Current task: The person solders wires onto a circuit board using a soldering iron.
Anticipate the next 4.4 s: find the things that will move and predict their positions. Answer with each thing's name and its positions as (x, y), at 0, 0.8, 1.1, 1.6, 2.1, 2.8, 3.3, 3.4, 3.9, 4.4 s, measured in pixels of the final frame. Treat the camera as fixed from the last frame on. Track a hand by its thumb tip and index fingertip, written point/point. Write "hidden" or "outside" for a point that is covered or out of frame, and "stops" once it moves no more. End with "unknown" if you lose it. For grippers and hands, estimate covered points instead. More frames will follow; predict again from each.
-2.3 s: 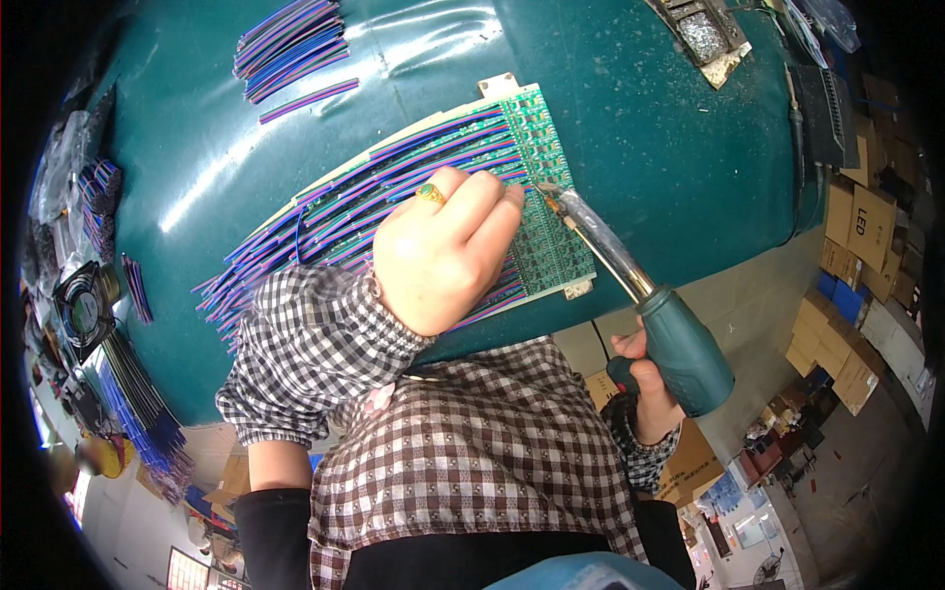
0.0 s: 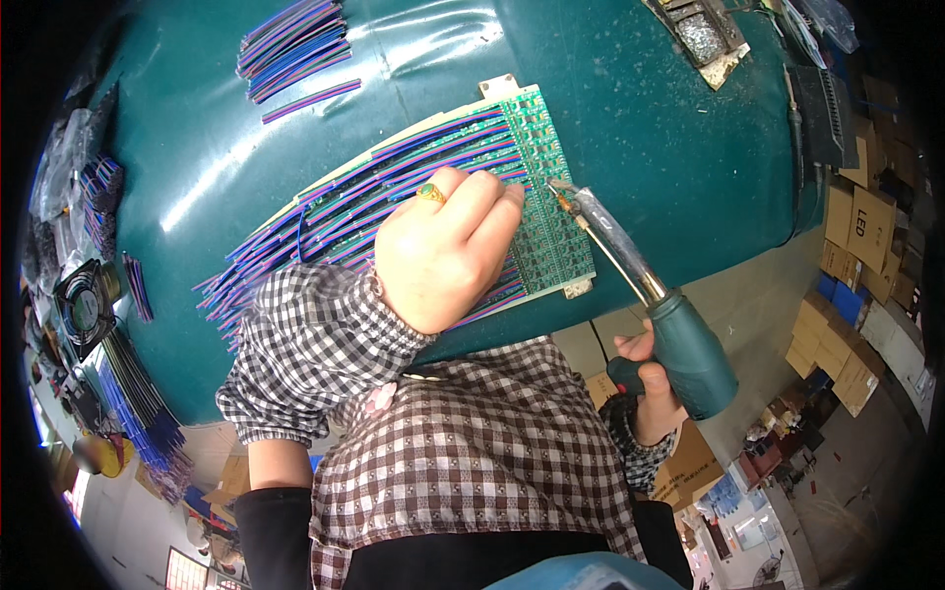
teal soldering gun: (673, 322) (732, 277) (726, 289) (724, 282) (726, 286) (716, 312) (676, 326) (670, 323) stops
short multicolored ribbon wire: (310, 97) (310, 97) (348, 90) (341, 80) (247, 122) (509, 191) (513, 195) stops
left hand: (495, 223)/(513, 194) (312, 258)/(325, 223) (333, 105)/(327, 95) (332, 105)/(321, 95) (285, 98)/(279, 87) (493, 233)/(515, 199) (500, 239)/(518, 204) (499, 241)/(517, 205) (494, 231)/(519, 207) (496, 230)/(521, 206)
right hand: (640, 370)/(648, 320) (726, 325)/(700, 274) (721, 339)/(693, 289) (720, 331)/(690, 285) (721, 333)/(695, 287) (706, 364)/(691, 308) (648, 377)/(654, 317) (642, 377)/(648, 319) (609, 369)/(641, 324) (618, 370)/(644, 325)

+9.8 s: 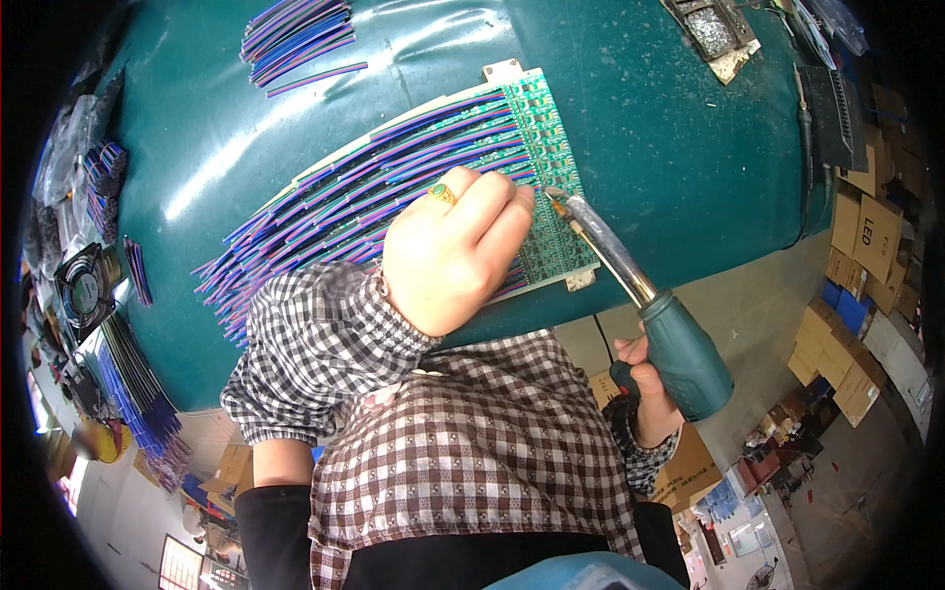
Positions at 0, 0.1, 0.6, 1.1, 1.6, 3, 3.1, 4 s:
teal soldering gun: (664, 319) (673, 320) (707, 278) (718, 226) (718, 222) (712, 219) (711, 216) (716, 228)
short multicolored ribbon wire: (524, 181) (524, 182) (520, 182) (524, 184) (516, 188) (515, 177) (498, 185) (498, 185)
left hand: (500, 220)/(525, 196) (499, 219)/(525, 196) (499, 225)/(524, 197) (502, 233)/(532, 195) (486, 227)/(523, 196) (493, 222)/(529, 179) (485, 254)/(507, 198) (311, 98)/(310, 91)
right hand: (627, 367)/(638, 332) (632, 369)/(645, 326) (703, 325)/(664, 278) (739, 271)/(679, 230) (736, 266)/(677, 224) (725, 259)/(673, 217) (725, 258)/(672, 215) (730, 265)/(680, 229)

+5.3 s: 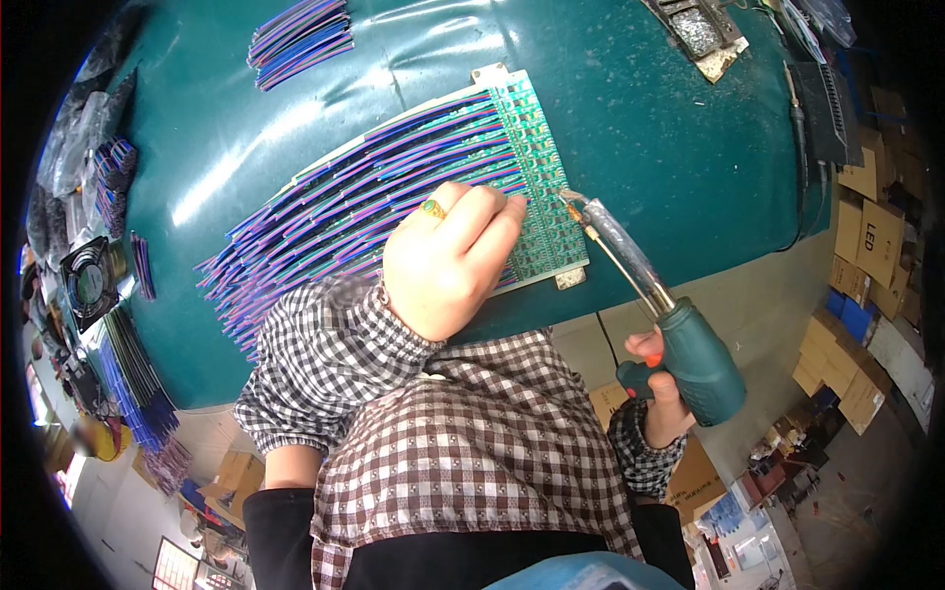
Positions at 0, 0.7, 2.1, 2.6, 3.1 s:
right hand: (652, 380)/(657, 320) (613, 376)/(649, 326) (638, 375)/(647, 331) stops

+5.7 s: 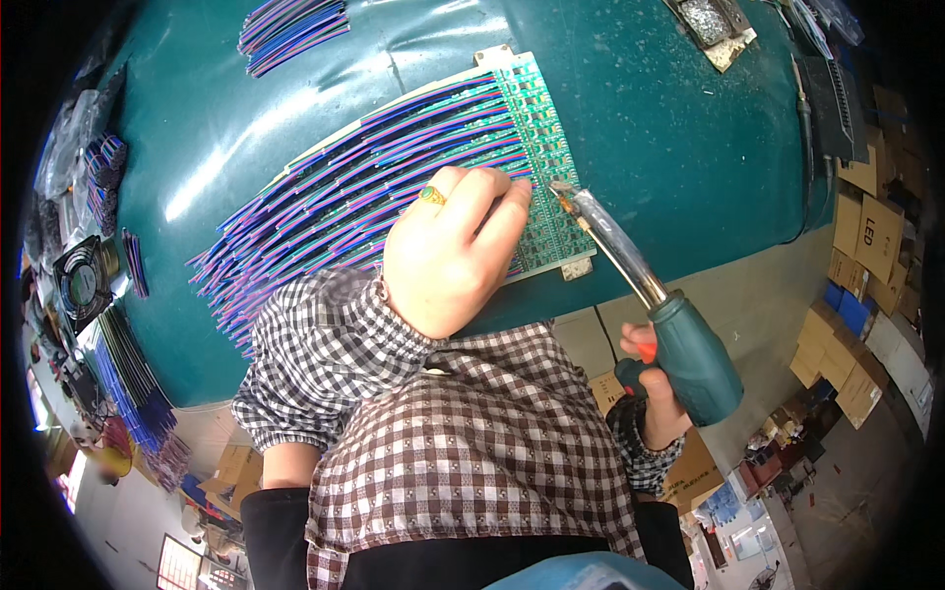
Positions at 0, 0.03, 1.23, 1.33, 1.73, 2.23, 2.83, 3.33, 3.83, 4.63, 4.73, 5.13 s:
teal soldering gun: (676, 319) (676, 319) (670, 314) (670, 314) (676, 319) (708, 295) (714, 235) (711, 231) stops
short multicolored ribbon wire: (521, 176) (521, 176) (522, 179) (522, 179) (522, 178) (519, 180) (520, 186) (519, 185) (492, 200) stops
left hand: (503, 225)/(524, 185) (503, 225)/(524, 185) (513, 215)/(525, 190) (511, 216)/(523, 190) (509, 215)/(523, 186) (495, 216)/(525, 188) (501, 238)/(530, 191) (506, 241)/(537, 186) (279, 73)/(274, 55) (328, 64)/(318, 56) (345, 62)/(330, 54) (343, 64)/(328, 59)
right hand: (644, 371)/(650, 321) (644, 370)/(650, 320) (636, 369)/(646, 322) (633, 369)/(646, 325) (636, 370)/(649, 326) (698, 351)/(671, 300) (734, 278)/(676, 247) (731, 273)/(673, 242) (732, 270)/(674, 236) stops

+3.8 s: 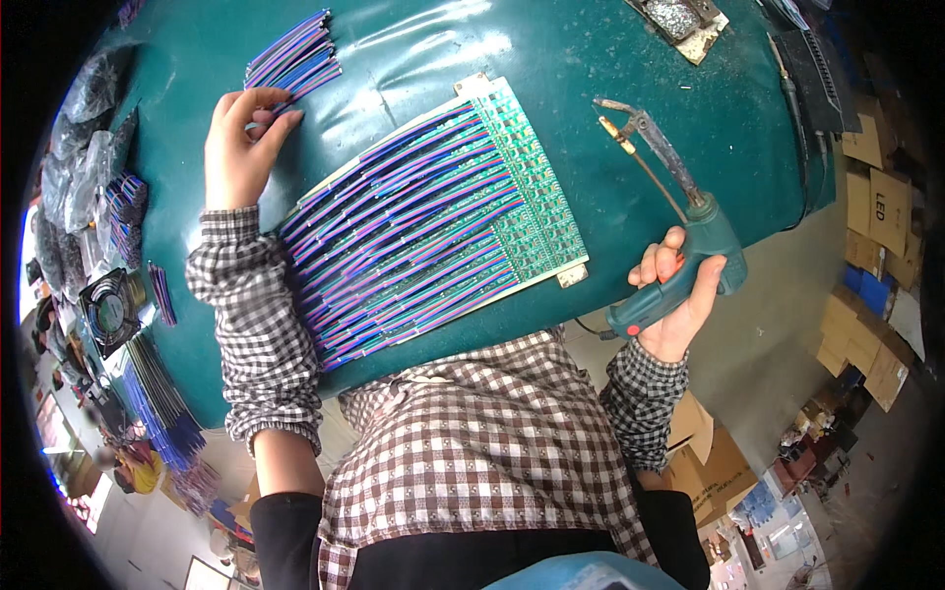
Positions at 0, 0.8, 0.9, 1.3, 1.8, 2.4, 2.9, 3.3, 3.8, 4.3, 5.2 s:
teal soldering gun: (706, 221) (707, 217) (707, 218) (707, 220) (737, 257) (716, 319) (680, 330) (668, 325) (664, 322) (675, 328) (665, 324)
short multicolored ribbon wire: hidden (345, 90) (352, 89) (352, 91) (335, 190) (516, 205) stops
left hand: (287, 112)/(281, 96) (331, 102)/(321, 96) (346, 99)/(332, 92) (345, 100)/(331, 97) (355, 185)/(367, 152) (504, 247)/(517, 213) (508, 246)/(521, 215) stops
right hand: (728, 262)/(668, 235) (727, 257)/(675, 232) (725, 258)/(675, 233) (726, 258)/(674, 231) (754, 300)/(703, 266) (704, 374)/(682, 320) (649, 384)/(656, 330) (616, 381)/(656, 328) (614, 382)/(657, 327) (629, 382)/(658, 329) (631, 375)/(643, 344)

